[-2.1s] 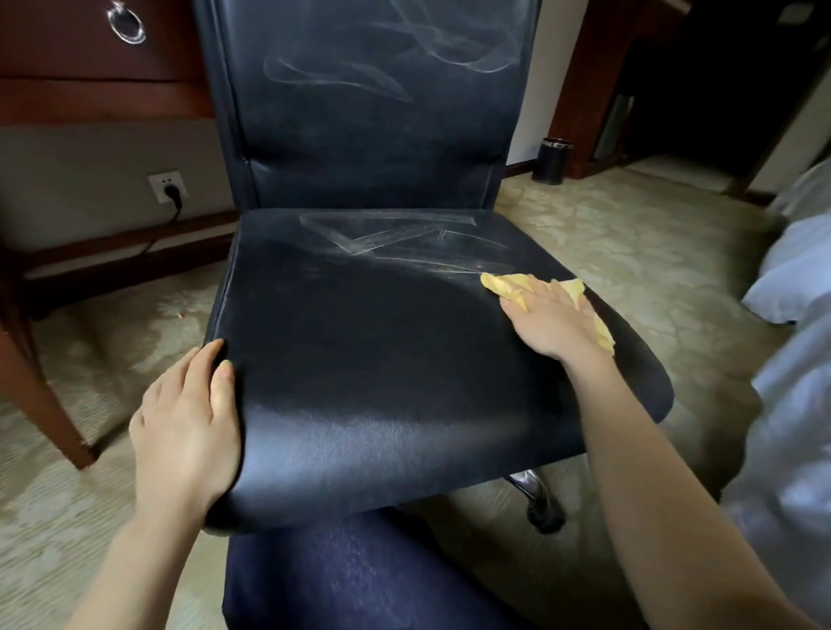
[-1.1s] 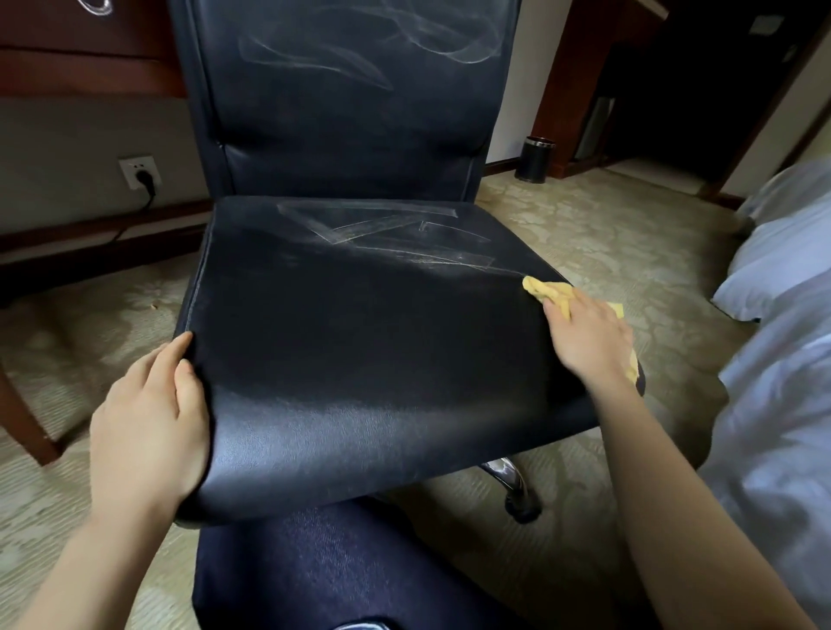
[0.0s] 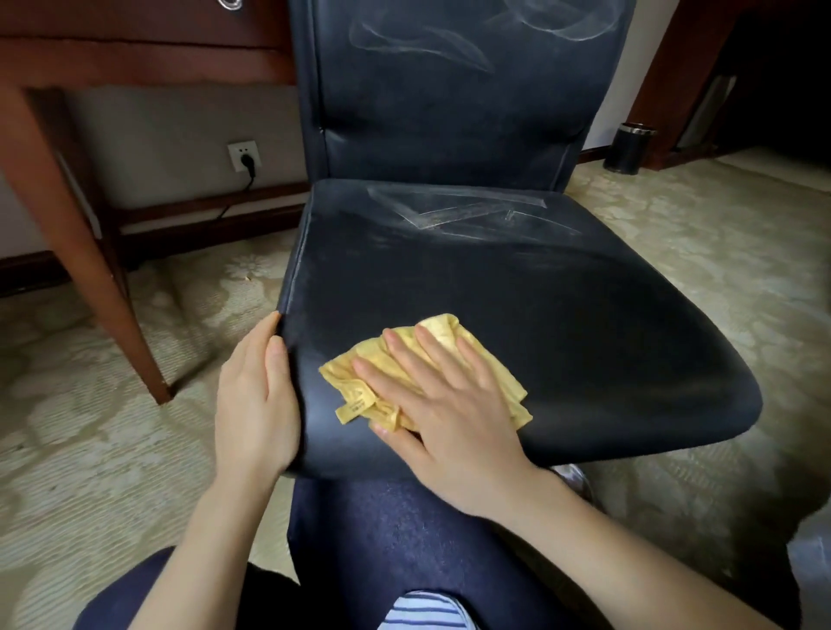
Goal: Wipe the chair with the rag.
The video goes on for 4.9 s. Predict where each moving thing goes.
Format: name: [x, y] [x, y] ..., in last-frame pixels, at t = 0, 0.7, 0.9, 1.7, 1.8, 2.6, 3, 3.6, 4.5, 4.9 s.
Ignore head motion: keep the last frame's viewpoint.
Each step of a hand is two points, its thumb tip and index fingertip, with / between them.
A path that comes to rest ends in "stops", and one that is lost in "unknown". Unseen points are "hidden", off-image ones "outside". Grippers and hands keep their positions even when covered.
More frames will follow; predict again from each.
yellow rag: [422, 374] [310, 236] [309, 251] [397, 449] [389, 445] [288, 264] [383, 393] [438, 439] [585, 401] [527, 379]
black leather office chair: [474, 253] [441, 248] [439, 249] [441, 261] [441, 261] [443, 251] [451, 263] [458, 266] [456, 266] [465, 263]
left hand: [269, 340]/[278, 314] [258, 389]/[261, 340] [262, 382]/[243, 343] [185, 393]/[229, 350] [188, 391]/[231, 348] [238, 393]/[231, 368] [230, 400]/[248, 390] [232, 400]/[247, 387] [246, 383]/[247, 351] [301, 385]/[289, 338]
right hand: [377, 418]/[361, 360] [275, 254]/[294, 245] [261, 275]/[282, 273] [376, 535]/[319, 498] [353, 522]/[314, 496] [251, 289]/[286, 297] [353, 449]/[311, 400] [416, 484]/[364, 460] [554, 415]/[546, 369] [477, 391]/[467, 348]

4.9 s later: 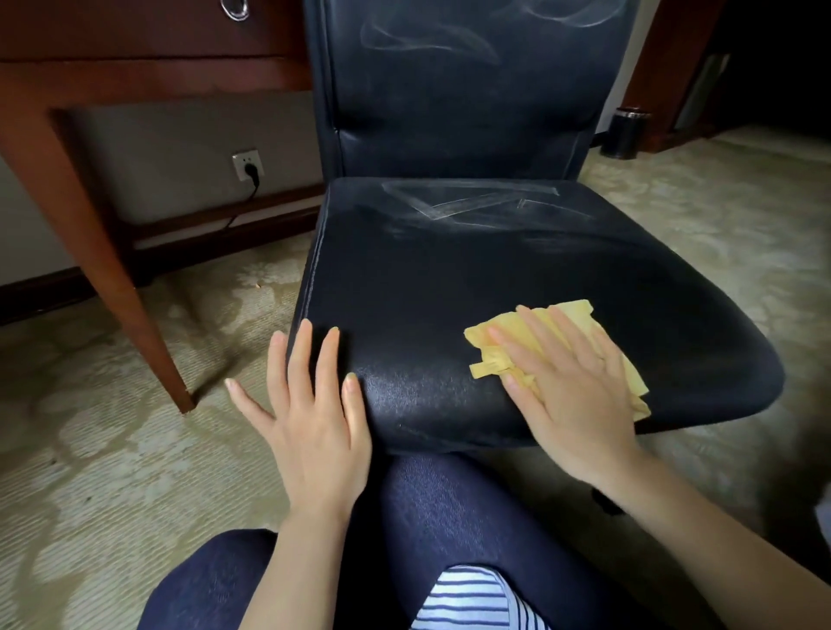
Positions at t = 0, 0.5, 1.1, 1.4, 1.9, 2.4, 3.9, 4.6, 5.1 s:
yellow rag: [558, 356] [368, 373] [631, 421] [524, 408] [371, 332] [489, 464] [473, 409] [641, 281] [660, 257]
black leather office chair: [491, 247] [505, 249] [497, 244] [496, 251] [511, 260] [519, 259] [515, 262] [513, 250] [525, 247]
left hand: [341, 373]/[325, 330] [276, 379]/[262, 340] [387, 389]/[370, 333] [371, 383]/[353, 327] [340, 381]/[316, 329] [328, 387]/[308, 334] [333, 384]/[316, 334] [558, 304]/[521, 259] [545, 310]/[512, 263]
right hand: [510, 370]/[495, 330] [362, 440]/[349, 422] [612, 467]/[556, 439] [493, 457]/[458, 440] [343, 392]/[315, 360] [495, 537]/[476, 532] [442, 471]/[418, 457] [637, 295]/[608, 278] [648, 261]/[638, 250]

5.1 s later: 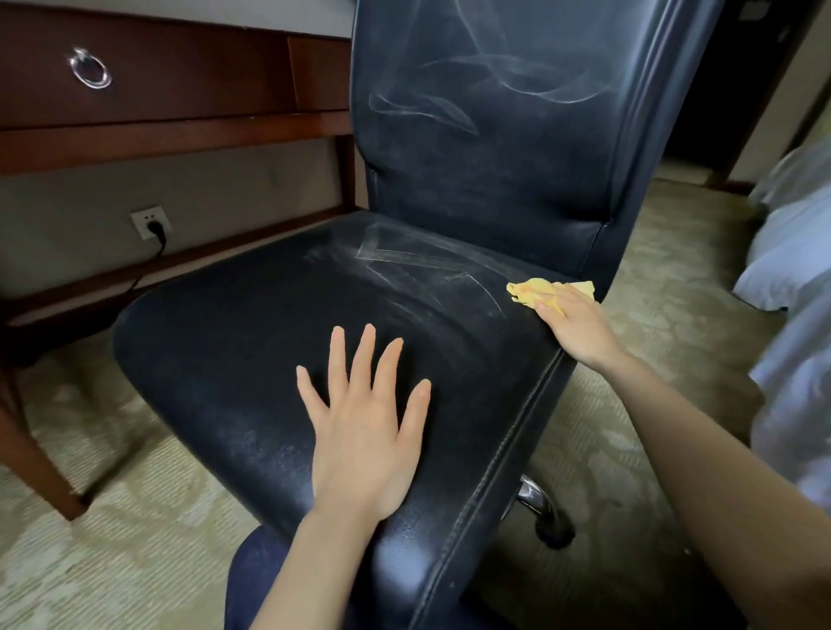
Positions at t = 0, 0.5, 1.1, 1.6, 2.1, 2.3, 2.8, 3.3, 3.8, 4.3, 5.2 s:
yellow rag: [551, 296] [462, 389] [493, 357] [544, 309] [407, 356] [433, 389] [597, 342] [455, 420] [351, 473] [561, 368] [432, 368]
black leather office chair: [415, 305] [436, 302] [432, 307] [418, 310] [418, 306] [420, 311] [421, 316] [418, 317] [419, 315] [412, 319] [404, 317]
left hand: [424, 382]/[397, 328] [353, 341]/[329, 300] [330, 333]/[307, 309] [300, 329]/[283, 312] [315, 338]/[318, 305] [326, 344]/[338, 318] [309, 342]/[326, 317] [291, 335]/[321, 323] [291, 337]/[326, 328] [292, 340]/[326, 329] [309, 342]/[324, 321]
right hand: [540, 301]/[532, 290] [437, 413]/[410, 372] [473, 367]/[459, 339] [509, 302]/[512, 289] [350, 365]/[339, 331] [391, 406]/[375, 371] [590, 340]/[571, 314] [429, 437]/[421, 392] [315, 505]/[286, 471] [544, 373]/[519, 348] [393, 376]/[381, 342]

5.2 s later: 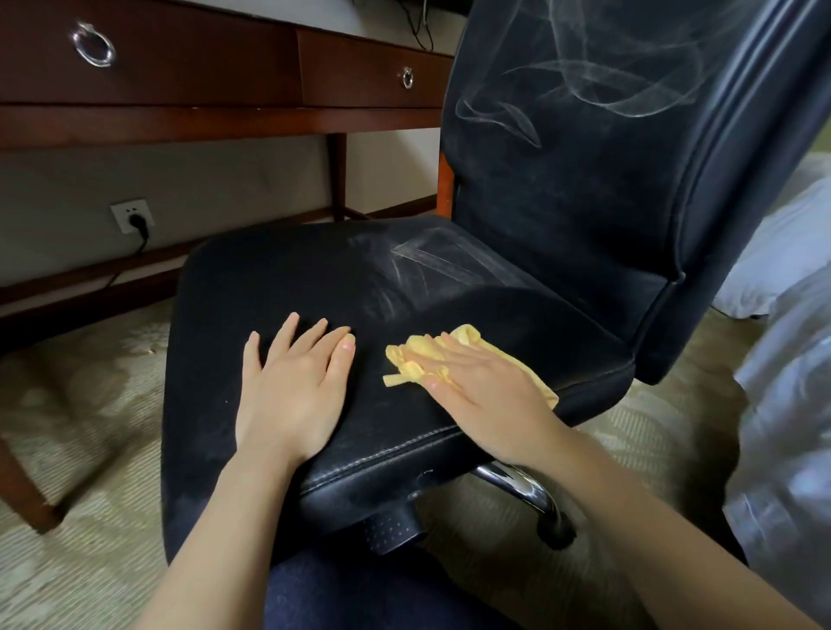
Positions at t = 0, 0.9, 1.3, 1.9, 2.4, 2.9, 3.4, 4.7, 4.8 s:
yellow rag: [465, 364] [410, 266] [377, 322] [394, 364] [377, 276] [369, 414] [264, 364] [546, 320] [543, 301]
black leather office chair: [435, 312] [441, 307] [445, 309] [452, 314] [444, 311] [428, 301] [414, 305] [458, 296] [455, 293]
left hand: [342, 335]/[349, 316] [331, 328]/[339, 308] [316, 317]/[329, 297] [303, 319]/[329, 300] [310, 320]/[334, 305] [162, 349]/[233, 344] [88, 411]/[162, 391] [417, 305]/[407, 283] [418, 301]/[405, 279]
right hand: [427, 371]/[410, 337] [392, 273]/[384, 260] [362, 348]/[332, 321] [392, 375]/[362, 349] [366, 285]/[362, 267] [338, 475]/[287, 443] [266, 385]/[236, 364] [538, 334]/[510, 311] [535, 313]/[509, 294]

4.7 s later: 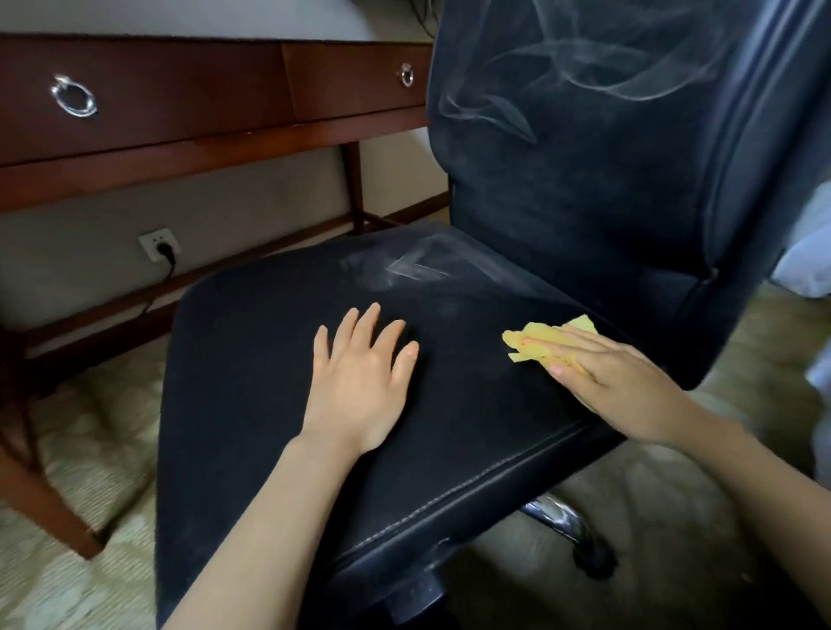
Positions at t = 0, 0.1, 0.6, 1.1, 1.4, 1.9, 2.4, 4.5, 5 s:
yellow rag: [558, 346] [556, 320] [531, 273] [498, 375] [601, 343] [525, 274] [581, 322] [503, 301] [464, 248]
black leather office chair: [454, 325] [453, 320] [418, 310] [425, 315] [427, 316] [426, 312] [437, 316] [441, 309] [440, 308]
left hand: [407, 340]/[400, 312] [408, 335]/[399, 306] [422, 329]/[402, 300] [402, 330]/[390, 298] [396, 330]/[390, 296] [401, 328]/[394, 295] [381, 326]/[376, 299] [381, 324]/[374, 291] [386, 322]/[378, 290]
right hand: [550, 363]/[518, 335] [547, 335]/[518, 314] [524, 279]/[513, 270] [493, 404]/[462, 372] [592, 361]/[571, 326] [518, 277]/[529, 287] [570, 339]/[555, 302] [501, 310]/[485, 298] [449, 251]/[437, 240]

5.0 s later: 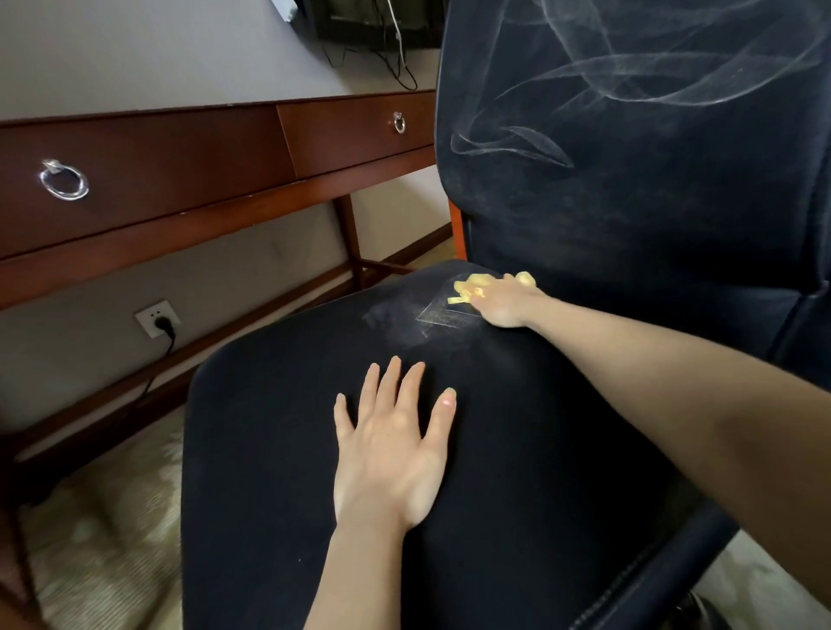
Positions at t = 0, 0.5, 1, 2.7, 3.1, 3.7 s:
yellow rag: [491, 287] [448, 360] [528, 324] [315, 462] [382, 583] [600, 471]
black leather office chair: [500, 364] [509, 365] [504, 368] [504, 366] [527, 384] [470, 379]
left hand: [443, 392]/[418, 350] [430, 390]/[397, 334] [429, 390]/[398, 339] [211, 480]/[209, 437] [222, 489]/[200, 437] [253, 472]/[234, 416]
right hand: [476, 292]/[459, 282] [426, 385]/[396, 356] [530, 341]/[519, 323] [194, 623]/[198, 525] outside [630, 535]/[549, 499]

